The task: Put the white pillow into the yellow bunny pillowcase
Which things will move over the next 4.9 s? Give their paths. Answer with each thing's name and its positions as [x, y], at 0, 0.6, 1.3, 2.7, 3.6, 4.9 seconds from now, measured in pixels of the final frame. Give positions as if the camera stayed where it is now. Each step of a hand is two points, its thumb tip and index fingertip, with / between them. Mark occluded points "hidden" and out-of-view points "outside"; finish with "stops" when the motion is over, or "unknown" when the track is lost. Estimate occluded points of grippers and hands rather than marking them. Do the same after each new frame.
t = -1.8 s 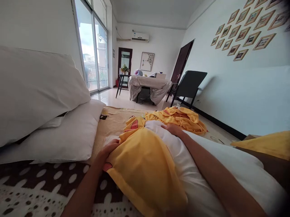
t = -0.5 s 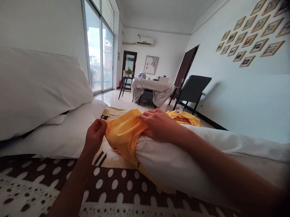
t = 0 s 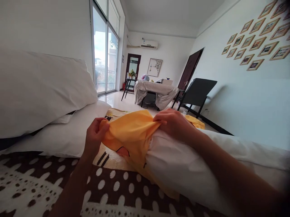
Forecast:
white pillow: [202, 172] [212, 175] [233, 172] [255, 174] [256, 174] [249, 170]
yellow bunny pillowcase: [129, 137] [123, 131] [132, 137] [151, 139] [141, 144] [151, 148]
left hand: [110, 123]/[106, 121] [150, 133]/[149, 127] [151, 116]/[151, 123] [135, 120]/[124, 111] [151, 98]/[141, 105] [173, 107]/[166, 106]
right hand: [159, 120]/[155, 125] [160, 126]/[158, 126] [169, 131]/[156, 121] [191, 119]/[189, 113] [190, 121]/[186, 119] [185, 121]/[183, 116]

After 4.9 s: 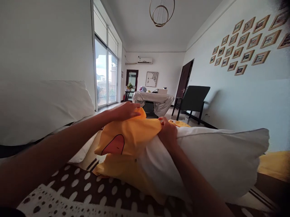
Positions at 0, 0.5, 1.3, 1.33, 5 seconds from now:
white pillow: [204, 162] [197, 166] [197, 163] [196, 162] [177, 157]
yellow bunny pillowcase: [127, 148] [125, 141] [127, 139] [127, 139] [122, 146]
left hand: [140, 113]/[138, 113] [112, 114]/[114, 114] [122, 105]/[118, 110] [122, 105]/[118, 110] unknown
right hand: [157, 124]/[157, 121] [166, 128]/[164, 127] [156, 138]/[148, 133] [156, 137]/[148, 132] [123, 107]/[130, 117]

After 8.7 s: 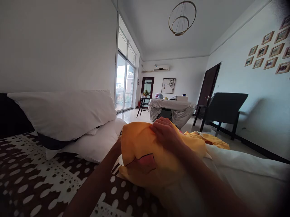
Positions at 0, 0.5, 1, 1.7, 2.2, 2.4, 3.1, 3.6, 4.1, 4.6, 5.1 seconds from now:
white pillow: [222, 178] [221, 176] [221, 178] [223, 175] [218, 176] [216, 175] [206, 182] [221, 184] [226, 188] [244, 184] [234, 186]
yellow bunny pillowcase: [156, 157] [156, 159] [155, 158] [155, 155] [155, 158] [154, 158] [154, 154] [159, 147] [155, 143] [151, 155] [148, 152]
right hand: [151, 125]/[157, 135] [138, 136]/[140, 144] [143, 128]/[147, 133] [151, 125]/[158, 130] [140, 125]/[137, 127] [141, 124]/[138, 124] [159, 127]/[160, 134] [178, 120]/[180, 125] [193, 150]/[184, 121] [189, 123]/[188, 119] [204, 136]/[197, 131]

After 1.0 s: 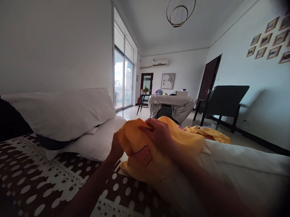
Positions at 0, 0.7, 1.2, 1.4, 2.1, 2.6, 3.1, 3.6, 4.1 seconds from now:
white pillow: [222, 174] [225, 171] [219, 172] [218, 171] [207, 179] [223, 180] [228, 184] [246, 178] [235, 180]
yellow bunny pillowcase: [154, 156] [154, 152] [154, 156] [153, 155] [153, 152] [159, 144] [154, 140] [150, 153] [147, 149]
left hand: [130, 132]/[127, 136] [129, 128]/[128, 130] [126, 124]/[128, 128] [122, 134]/[127, 132] [128, 122]/[129, 122] [127, 111]/[126, 120] [130, 110]/[127, 115] [132, 112]/[126, 121] [118, 119]/[116, 122]
right hand: [141, 125]/[146, 130] [150, 122]/[157, 127] [138, 123]/[135, 125] [139, 121]/[136, 121] [157, 124]/[159, 131] [177, 115]/[180, 121] [193, 146]/[183, 116] [189, 118]/[188, 114] [205, 131]/[198, 126]

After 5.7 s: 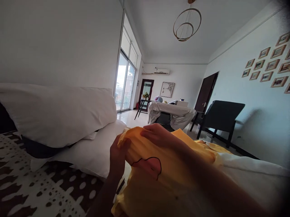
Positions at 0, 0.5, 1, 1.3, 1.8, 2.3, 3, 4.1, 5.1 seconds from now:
white pillow: [231, 178] [227, 177] [230, 180] [232, 180] [243, 185] [247, 188] [243, 186] [254, 191] [252, 196]
yellow bunny pillowcase: [161, 172] [162, 173] [165, 174] [166, 172] [174, 171] [177, 168] [169, 171] [176, 178] [171, 177]
left hand: [130, 138]/[127, 137] [125, 139]/[127, 141] [138, 145]/[137, 146] [136, 145]/[135, 150] [151, 155]/[151, 158] [145, 149]/[147, 150] [138, 147]/[134, 154] unknown
right hand: [140, 133]/[151, 138] [142, 139]/[139, 142] [141, 137]/[137, 137] [151, 127]/[146, 126] [159, 122]/[155, 122] [163, 119]/[161, 120] [168, 125]/[164, 125] [159, 136]/[154, 135] [160, 134]/[156, 134]

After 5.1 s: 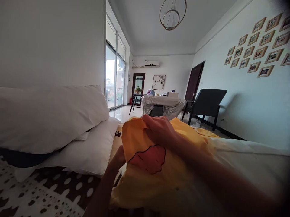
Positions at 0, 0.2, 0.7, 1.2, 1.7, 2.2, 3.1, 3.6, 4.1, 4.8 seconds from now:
white pillow: [227, 169] [227, 169] [225, 171] [225, 172] [222, 170] [222, 170] [213, 179] [223, 172] [225, 179] [228, 189]
yellow bunny pillowcase: [161, 164] [161, 164] [161, 163] [163, 164] [161, 165] [163, 161] [147, 155] [149, 166] [149, 163] [150, 159]
left hand: [132, 152]/[131, 151] [132, 147]/[132, 148] [135, 147]/[136, 152] [148, 153]/[144, 151] [144, 148]/[144, 153] [141, 150]/[138, 159] [132, 138]/[131, 141] [128, 142]/[123, 140] unknown
right hand: [148, 126]/[145, 126] [147, 127]/[143, 126] [150, 121]/[147, 120] [147, 118]/[146, 121] [140, 121]/[140, 123] [148, 116]/[147, 118] [140, 121]/[138, 121] [123, 132]/[125, 131] [148, 132]/[141, 129] [186, 125]/[195, 130]

